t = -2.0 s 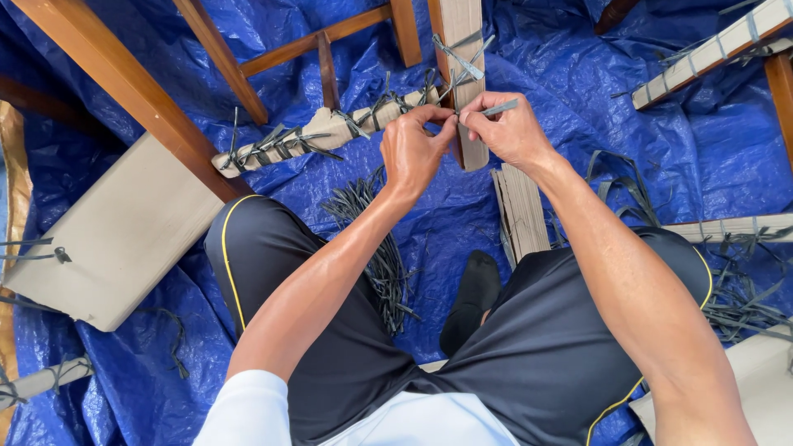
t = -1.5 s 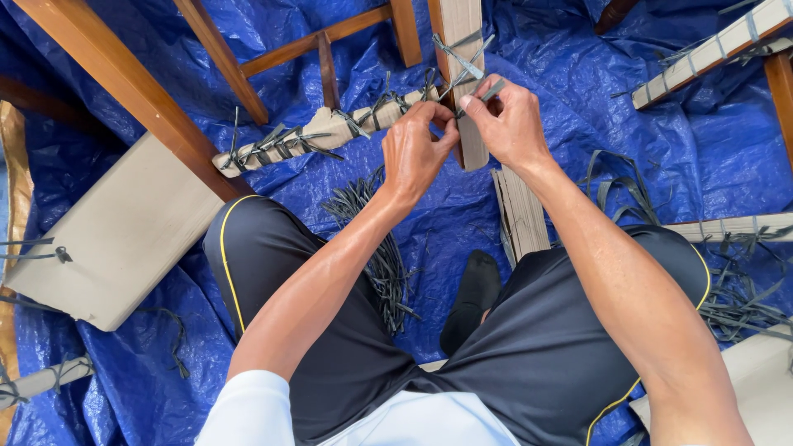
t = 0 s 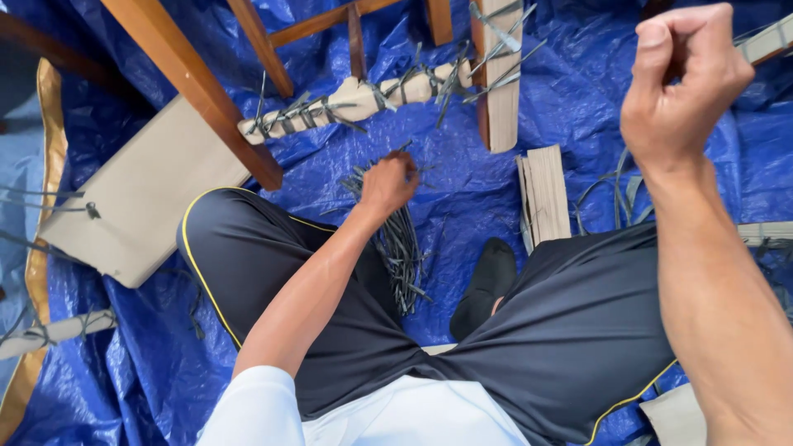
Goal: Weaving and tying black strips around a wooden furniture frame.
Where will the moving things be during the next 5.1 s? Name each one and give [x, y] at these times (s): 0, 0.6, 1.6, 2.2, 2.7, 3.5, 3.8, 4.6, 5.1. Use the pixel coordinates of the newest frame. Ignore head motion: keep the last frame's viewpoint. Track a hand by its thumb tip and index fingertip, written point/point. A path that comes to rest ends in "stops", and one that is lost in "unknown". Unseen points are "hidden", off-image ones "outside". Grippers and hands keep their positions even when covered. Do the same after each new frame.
dark grey plastic tying strip: hidden hidden [376, 200] [370, 187] [447, 134] [526, 101] [478, 120] [474, 111] [473, 132]
left hand: [417, 172]/[412, 168] [352, 204]/[344, 200] [372, 199]/[375, 195] [368, 187]/[373, 199] [445, 155]/[450, 158] [467, 121]/[462, 114] [474, 128]/[471, 119] [467, 121]/[466, 112] [464, 150]/[466, 161]
right hand: [666, 31]/[662, 44] [611, 69]/[612, 75] [575, 62]/[583, 79] [563, 70]/[571, 83] [468, 188]/[454, 169] [551, 106]/[538, 101] [532, 117]/[508, 111] [519, 106]/[510, 100] [534, 123]/[538, 125]

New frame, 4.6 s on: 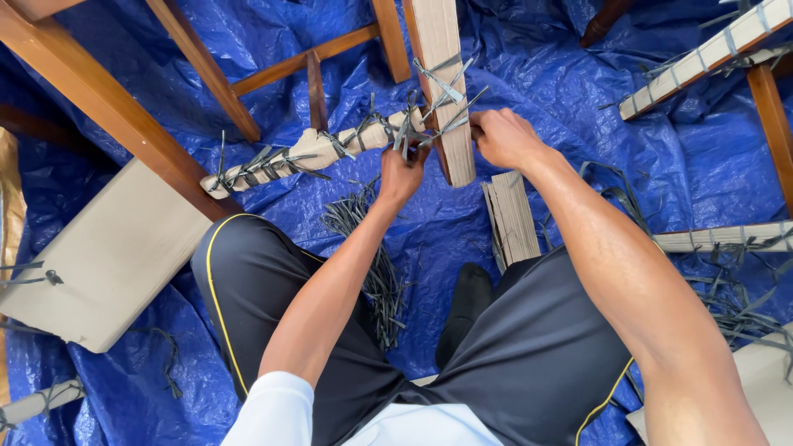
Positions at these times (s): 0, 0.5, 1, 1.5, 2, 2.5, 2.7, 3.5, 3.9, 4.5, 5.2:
dark grey plastic tying strip: [434, 138] [433, 159] [446, 154] [443, 157] [443, 162] [435, 158] [435, 158] [441, 163] [442, 152] [443, 143] [446, 144]
left hand: [428, 146]/[426, 138] [427, 177]/[430, 186] [429, 175]/[418, 173] [440, 189]/[433, 186] [458, 191]/[448, 185] [430, 148]/[427, 150] [422, 148]/[427, 139] [435, 149]/[434, 171] [420, 152]/[419, 161] [410, 136]/[414, 134] [410, 139]/[413, 138]
right hand: [475, 131]/[466, 125] [489, 149]/[493, 149] [461, 164]/[469, 156] [455, 162]/[453, 153] [444, 159]/[442, 151] [445, 160]/[441, 156] [442, 161]/[441, 159] [448, 167]/[445, 162] [457, 155]/[463, 154] [474, 146]/[482, 148] [456, 157]/[469, 138]

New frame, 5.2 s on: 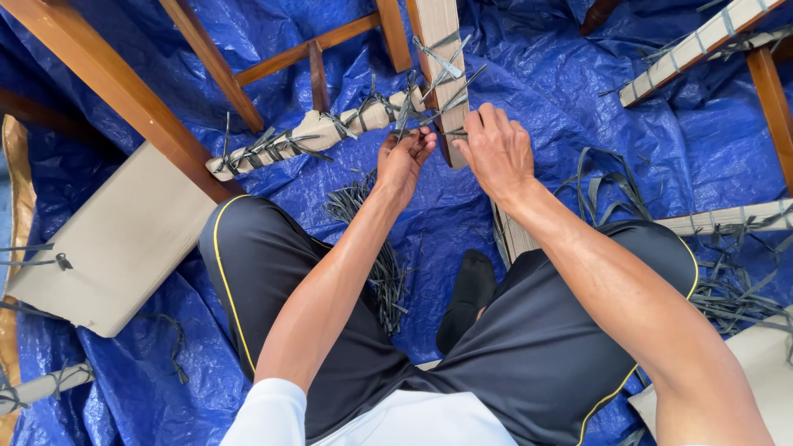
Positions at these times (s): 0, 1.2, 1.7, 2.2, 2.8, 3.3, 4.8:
left hand: [413, 130]/[416, 129] [432, 151]/[429, 148] [442, 139]/[443, 145] [441, 137]/[447, 141] [441, 140]/[437, 140] [439, 142]/[432, 142] [444, 145]/[443, 139]
right hand: [458, 145]/[471, 126] [455, 139]/[458, 137] [455, 139]/[458, 140] [457, 159]/[458, 164] [458, 153]/[461, 159] [457, 144]/[460, 149] [456, 136]/[453, 146]

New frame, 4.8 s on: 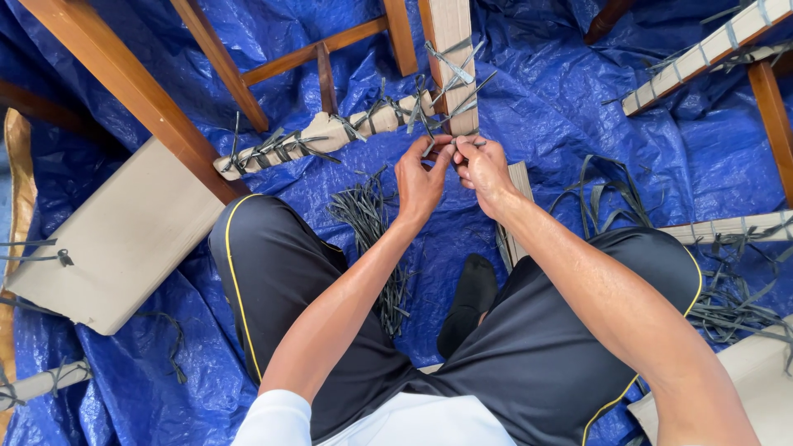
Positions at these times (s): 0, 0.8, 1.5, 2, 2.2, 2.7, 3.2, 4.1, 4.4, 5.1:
dark grey plastic tying strip: hidden hidden hidden hidden hidden hidden [386, 239] [391, 226] [430, 210] [429, 156]
left hand: [448, 147]/[448, 140] [445, 141]/[440, 133] [428, 134]/[422, 135] [385, 156]/[389, 148] [358, 197]/[358, 192] [402, 251]/[395, 251] [395, 237]/[392, 235] [396, 223]/[395, 223] [431, 216]/[445, 211] [427, 163]/[431, 154]
right hand: [460, 138]/[457, 148] [457, 134]/[452, 146] [466, 131]/[458, 147] [484, 119]/[498, 101] [493, 149]/[503, 150] [471, 136]/[491, 143] [475, 134]/[495, 144] [477, 138]/[492, 147] [439, 185]/[432, 166] [558, 120]/[546, 125]

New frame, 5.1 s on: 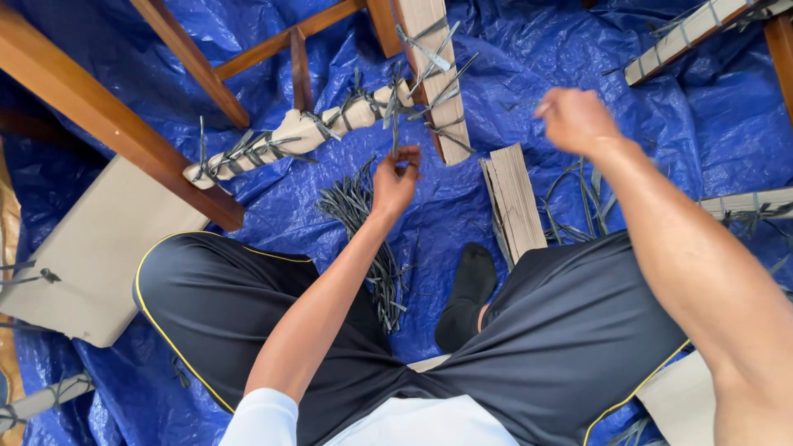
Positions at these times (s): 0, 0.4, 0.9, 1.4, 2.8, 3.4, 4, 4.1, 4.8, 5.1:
dark grey plastic tying strip: [415, 154] [431, 147] [427, 145] [434, 147] [424, 170] [426, 180] [426, 175] [426, 174] [433, 157] [433, 152]
left hand: [413, 160]/[418, 151] [422, 153]/[433, 129] [422, 151]/[425, 137] [425, 151]/[424, 139] [425, 205]/[424, 201] [432, 189]/[429, 182] [419, 164]/[421, 161] [420, 161]/[420, 161] [420, 154]/[422, 158] [403, 146]/[400, 155]
right hand: [549, 108]/[537, 114] [473, 134]/[459, 131] [474, 165]/[473, 138] [467, 164]/[478, 146] [445, 167]/[436, 163] [437, 178]/[423, 167] [438, 176]/[431, 169] [436, 174]/[433, 167] [451, 164]/[450, 163] [466, 158]/[469, 157]

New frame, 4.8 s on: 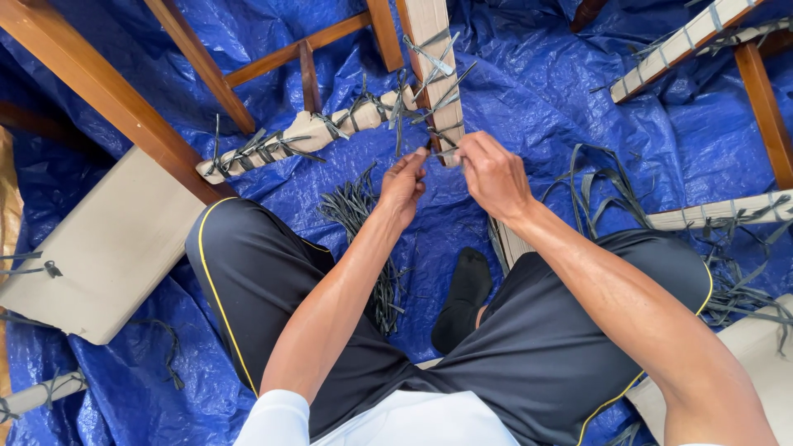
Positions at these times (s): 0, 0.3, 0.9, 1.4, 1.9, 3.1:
left hand: [427, 152]/[429, 156] [410, 145]/[407, 153] [423, 164]/[421, 168] [434, 155]/[425, 147] [425, 159]/[426, 157] [438, 146]/[436, 148]
right hand: [462, 157]/[461, 156] [474, 153]/[477, 153] [442, 148]/[448, 147] [443, 153]/[442, 151] [442, 149]/[450, 149] [454, 150]/[454, 146]

